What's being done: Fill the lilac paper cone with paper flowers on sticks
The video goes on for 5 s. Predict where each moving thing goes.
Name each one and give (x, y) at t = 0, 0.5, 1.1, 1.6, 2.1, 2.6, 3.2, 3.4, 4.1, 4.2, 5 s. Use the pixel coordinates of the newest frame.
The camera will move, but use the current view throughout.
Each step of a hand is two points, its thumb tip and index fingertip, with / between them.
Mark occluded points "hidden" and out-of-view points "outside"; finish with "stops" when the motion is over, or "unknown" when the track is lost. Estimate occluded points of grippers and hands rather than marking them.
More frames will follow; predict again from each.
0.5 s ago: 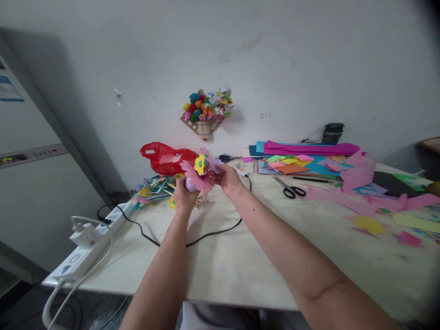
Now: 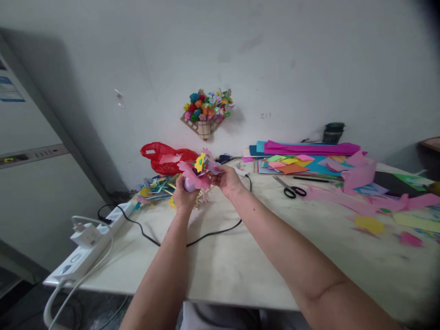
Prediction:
left hand: (198, 187)/(184, 176) (200, 187)/(193, 180) (195, 184)/(191, 179) (193, 183)/(190, 177) (192, 182)/(188, 176) (193, 183)/(189, 176) (192, 184)/(179, 175) (193, 185)/(180, 174) (199, 187)/(187, 174) (202, 188)/(189, 174) (197, 184)/(184, 179)
right hand: (215, 168)/(215, 167) (210, 167)/(213, 168) (210, 169)/(211, 173) (208, 175)/(209, 175) (207, 174)/(208, 177) (207, 177)/(210, 180) (224, 157)/(225, 163) (222, 158)/(221, 159) (216, 166)/(204, 161) (215, 165)/(205, 163) (200, 177)/(194, 166)

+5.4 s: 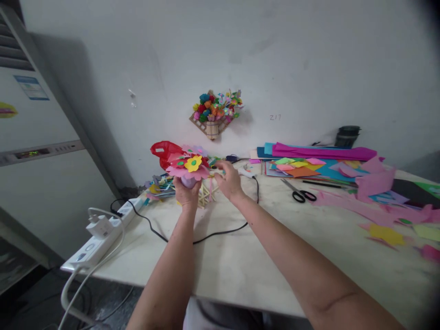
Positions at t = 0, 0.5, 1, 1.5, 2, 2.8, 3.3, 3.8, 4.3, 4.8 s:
lilac paper cone with flowers: (188, 174) (188, 172) (190, 169) (186, 176) (193, 179) (197, 179) (200, 179) stops
left hand: (199, 179)/(179, 174) (200, 175)/(178, 172) (202, 174)/(189, 170) (202, 178)/(191, 177) (202, 185)/(188, 184) (206, 183)/(192, 183) (209, 184)/(196, 183) stops
right hand: (215, 174)/(212, 166) (202, 194)/(197, 186) (206, 197)/(202, 195) (219, 189)/(213, 185) (212, 175)/(210, 168) (213, 172)/(209, 174) (215, 169)/(210, 169) (217, 169)/(210, 168) (216, 168)/(207, 167) (218, 168)/(211, 167)

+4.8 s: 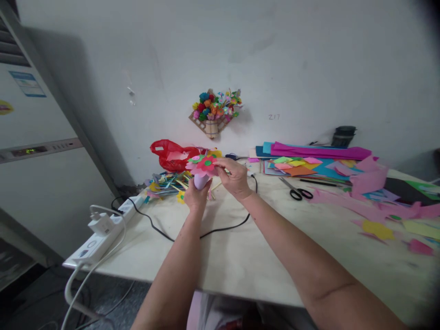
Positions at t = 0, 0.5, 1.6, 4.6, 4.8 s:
lilac paper cone with flowers: (201, 175) (199, 176) (206, 175) (175, 173) (163, 171)
left hand: (209, 180)/(198, 181) (204, 180)/(192, 180) (212, 183)/(200, 177) (188, 179)/(182, 177) (177, 176)/(170, 177)
right hand: (219, 166)/(212, 165) (230, 166)/(224, 160) (210, 169)/(203, 166) (214, 180)/(215, 180) (212, 178)/(211, 179)

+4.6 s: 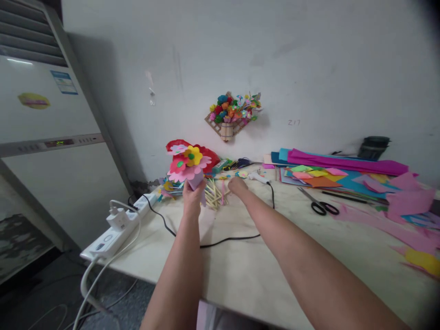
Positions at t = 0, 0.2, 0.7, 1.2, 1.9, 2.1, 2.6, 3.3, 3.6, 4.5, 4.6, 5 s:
lilac paper cone with flowers: (192, 174) (181, 171) (171, 168) (171, 168) (177, 166) (178, 166) (172, 167) (161, 169) (159, 170) (144, 171) (149, 169) (173, 167)
bundle of pale yellow sticks: (214, 193) (214, 193) (208, 192) (206, 191) (219, 184) (222, 186) (229, 203) stops
bunch of paper flowers on sticks: (172, 188) (172, 188) (172, 188) (172, 188) (172, 188) (172, 188) (172, 188) (185, 176) (184, 176) (195, 159) (196, 157) (201, 148)
left hand: (205, 181)/(198, 178) (194, 177)/(187, 178) (184, 173)/(178, 177) (184, 173)/(177, 176) (189, 171)/(183, 176) (190, 171)/(184, 175) (185, 173)/(179, 175) (177, 174)/(170, 177) (174, 174)/(168, 178) (162, 175)/(156, 179) (166, 174)/(160, 178) (187, 173)/(180, 176)
right hand: (228, 184)/(229, 184) (226, 182)/(225, 182) (195, 200)/(202, 181) (204, 202)/(208, 183) (217, 186)/(219, 181) (216, 189)/(221, 184) (201, 195)/(198, 188) (193, 193)/(189, 177) (194, 189)/(188, 179) unknown

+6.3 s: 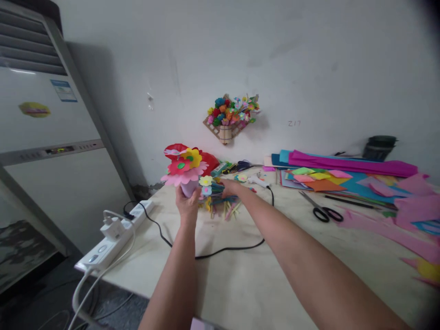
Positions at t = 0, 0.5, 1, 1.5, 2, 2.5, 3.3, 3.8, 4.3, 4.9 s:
lilac paper cone with flowers: (186, 181) (183, 182) (190, 185) (187, 185) (189, 186) (187, 185) (192, 185) (196, 186) (197, 184) (196, 183)
bunch of paper flowers on sticks: (218, 190) (229, 194) stops
pale yellow flower on blue stick: (211, 182) (211, 184) (211, 184) (212, 185) (212, 185) (214, 183) (250, 159) (268, 160) (268, 167) (268, 162)
right hand: (222, 198)/(218, 185) (231, 196)/(225, 193) (227, 192)/(225, 191) (219, 189)/(218, 189) (219, 189)/(217, 188) (217, 184)/(219, 185) (242, 159)/(241, 166) (262, 151)/(263, 159) (263, 159)/(265, 161) (261, 150)/(262, 159)

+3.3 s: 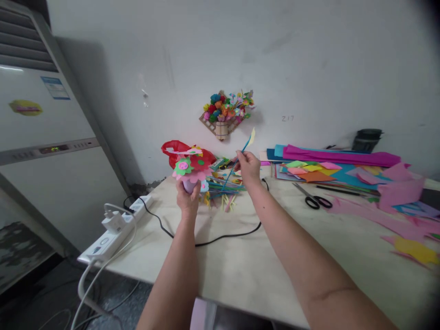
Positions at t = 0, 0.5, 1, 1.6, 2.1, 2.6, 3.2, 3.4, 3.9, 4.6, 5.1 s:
lilac paper cone with flowers: (190, 178) (194, 179) (194, 177) (194, 176) (191, 174) (195, 175) (198, 175) (200, 177) (203, 177) (207, 178) (207, 178)
pale yellow flower on blue stick: (244, 149) (261, 149) (261, 156) (261, 151) (263, 152) (262, 150) (255, 146) (254, 144) (250, 147) (252, 146) (248, 149)
left hand: (198, 182)/(187, 180) (203, 184)/(188, 182) (204, 183)/(186, 181) (202, 182)/(188, 181) (201, 180)/(186, 181) (205, 180)/(199, 181) (206, 181)/(200, 183) (207, 182)/(202, 184) (210, 183)/(206, 184) (214, 185)/(209, 185) (214, 185)/(209, 185)
right hand: (238, 151)/(236, 158) (256, 142)/(257, 151) (257, 151)/(259, 153) (255, 142)/(256, 151) (255, 141)/(253, 152) (252, 141)/(249, 152) (235, 144)/(238, 148) (237, 144)/(240, 150) (230, 149)/(234, 157) (234, 147)/(240, 155) (228, 157)/(231, 159)

